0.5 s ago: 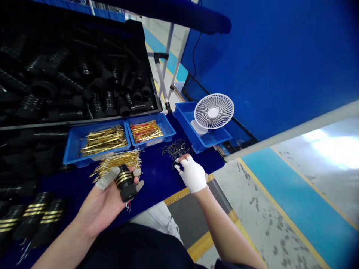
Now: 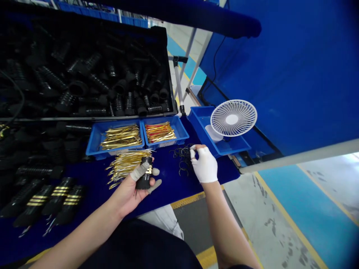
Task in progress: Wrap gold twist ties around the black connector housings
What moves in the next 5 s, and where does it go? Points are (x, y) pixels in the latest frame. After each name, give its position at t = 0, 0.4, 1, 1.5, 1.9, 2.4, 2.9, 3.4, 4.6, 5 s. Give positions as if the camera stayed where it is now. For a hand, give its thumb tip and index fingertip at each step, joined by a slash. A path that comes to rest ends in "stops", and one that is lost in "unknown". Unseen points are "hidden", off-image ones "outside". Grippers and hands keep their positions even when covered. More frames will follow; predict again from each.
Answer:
black housing with gold bands: (145, 173) (148, 170) (152, 178) (151, 179) (147, 178) (143, 177) (142, 176) (145, 172) (147, 194) (143, 182)
thin black ring: (192, 150) (157, 172) hidden hidden hidden hidden hidden hidden hidden hidden
thin black ring: hidden hidden hidden hidden hidden hidden (168, 160) (154, 173) hidden hidden
left hand: (149, 166)/(152, 161) (156, 175)/(151, 156) (150, 180)/(151, 159) (152, 171)/(161, 170) (150, 170)/(156, 169) (146, 171)/(149, 172) (145, 171)/(148, 170) (153, 179)/(146, 159) unknown
right hand: (195, 151)/(193, 150) (164, 173)/(162, 171) (146, 189)/(148, 170) (187, 171)/(183, 165) (184, 165)/(177, 159) (178, 161)/(173, 156) (172, 163)/(168, 158) (161, 175)/(158, 173) (138, 210)/(141, 186) (181, 173)/(178, 168)

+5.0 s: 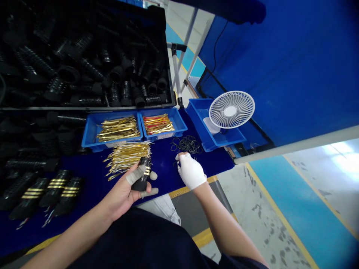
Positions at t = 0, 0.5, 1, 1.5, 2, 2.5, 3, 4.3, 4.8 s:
black housing with gold bands: (142, 173) (141, 169) (142, 174) (123, 187) (82, 200) (78, 201) (83, 188) hidden hidden
black housing with gold bands: (68, 195) (68, 195) (68, 195) (68, 195) (68, 195) (68, 195) (72, 188) hidden hidden
thin black ring: (178, 163) (145, 172) hidden hidden hidden hidden hidden hidden hidden
left hand: (146, 168)/(150, 165) (147, 175)/(140, 154) (135, 181)/(139, 159) (110, 188)/(117, 167) (60, 218)/(52, 198) outside/(39, 207) (49, 194)/(61, 184) outside outside
right hand: (180, 164)/(176, 160) (156, 177)/(150, 172) (134, 187)/(136, 166) (107, 201)/(105, 180) (102, 200)/(76, 181) (97, 194)/(64, 173) (90, 197)/(68, 173) unknown

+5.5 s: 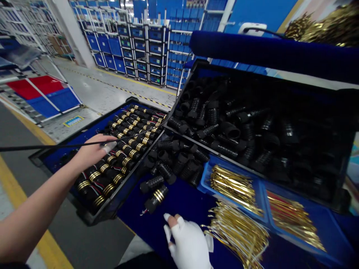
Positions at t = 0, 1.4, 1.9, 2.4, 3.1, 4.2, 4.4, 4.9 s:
plain black ribbed housing: hidden hidden hidden hidden (235, 268) outside outside outside
left hand: (114, 149)/(118, 143) (93, 151)/(91, 149) (141, 155)/(143, 143) (175, 151)/(170, 136) (230, 236)/(250, 261) (264, 266)/outside outside outside
right hand: (174, 233)/(166, 217) (177, 236)/(166, 216) (182, 262)/(174, 247) outside outside outside outside outside

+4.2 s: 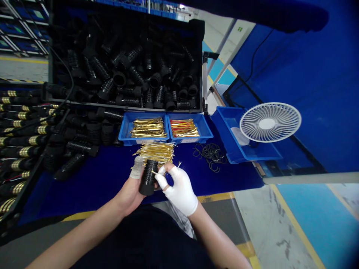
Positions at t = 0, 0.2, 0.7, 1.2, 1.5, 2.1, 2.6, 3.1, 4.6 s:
plain black ribbed housing: (149, 177) (149, 177) (146, 176) (142, 185) (149, 200) (158, 195) (149, 184) (148, 185) (121, 179)
gold twist tie with white lead: (160, 174) (158, 176) (160, 178) (161, 179) (168, 201) (132, 218) (132, 214) (135, 212) (124, 184)
left hand: (144, 159)/(160, 163) (148, 161)/(159, 159) (147, 166)/(154, 168) (142, 165)/(154, 170) (151, 179)/(161, 188) (160, 185)/(161, 184) (155, 184)/(153, 189) (153, 182)/(151, 188) (114, 156)/(128, 166)

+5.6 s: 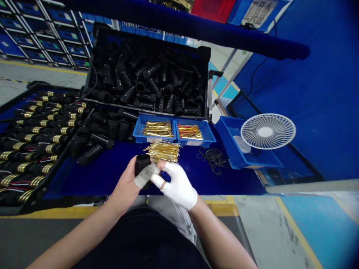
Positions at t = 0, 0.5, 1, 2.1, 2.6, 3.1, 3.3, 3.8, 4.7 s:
plain black ribbed housing: (143, 169) (142, 180) (139, 190) (155, 188) (154, 186) (156, 180) (152, 175) (151, 174) (160, 157)
gold twist tie with white lead: hidden hidden (158, 182) (158, 205) (146, 204) (134, 202) (130, 197) (139, 191) (168, 156)
gold twist tie: (152, 162) (156, 167) (160, 171) (166, 191) (151, 185) (141, 204) (140, 197) (144, 193) (175, 154)
left hand: (152, 167)/(152, 160) (155, 183)/(152, 173) (141, 176)/(149, 173) (155, 172)/(163, 172) (158, 176)/(152, 172) (162, 177)/(163, 175) (157, 171)/(159, 171) (155, 169)/(155, 171) (165, 168)/(156, 147)
right hand: (151, 175)/(157, 179) (151, 186)/(156, 192) (184, 171)/(178, 164) (160, 183)/(162, 187) (161, 175)/(165, 181) (163, 172)/(165, 176) (157, 186)/(160, 190) (179, 166)/(164, 177) unknown

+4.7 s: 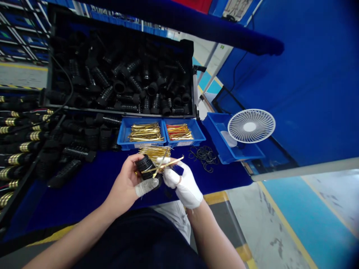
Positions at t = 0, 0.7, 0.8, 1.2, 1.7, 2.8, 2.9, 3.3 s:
plain black ribbed housing: (149, 170) (147, 170) (147, 171) (147, 175) (148, 176) (146, 177) (144, 174) (141, 155)
gold twist tie with white lead: (159, 167) (163, 163) (159, 168) (163, 163) (162, 163) (160, 163) (158, 165) (155, 138)
gold twist tie: (167, 164) (170, 170) (171, 171) (172, 167) (171, 165) (165, 163) (165, 163) (158, 141)
left hand: (156, 183)/(144, 159) (156, 183)/(147, 164) (154, 184)/(147, 166) (155, 187)/(146, 171) (149, 175)/(146, 169) (149, 178)/(144, 168) (146, 171)/(142, 163) (146, 151)/(141, 141)

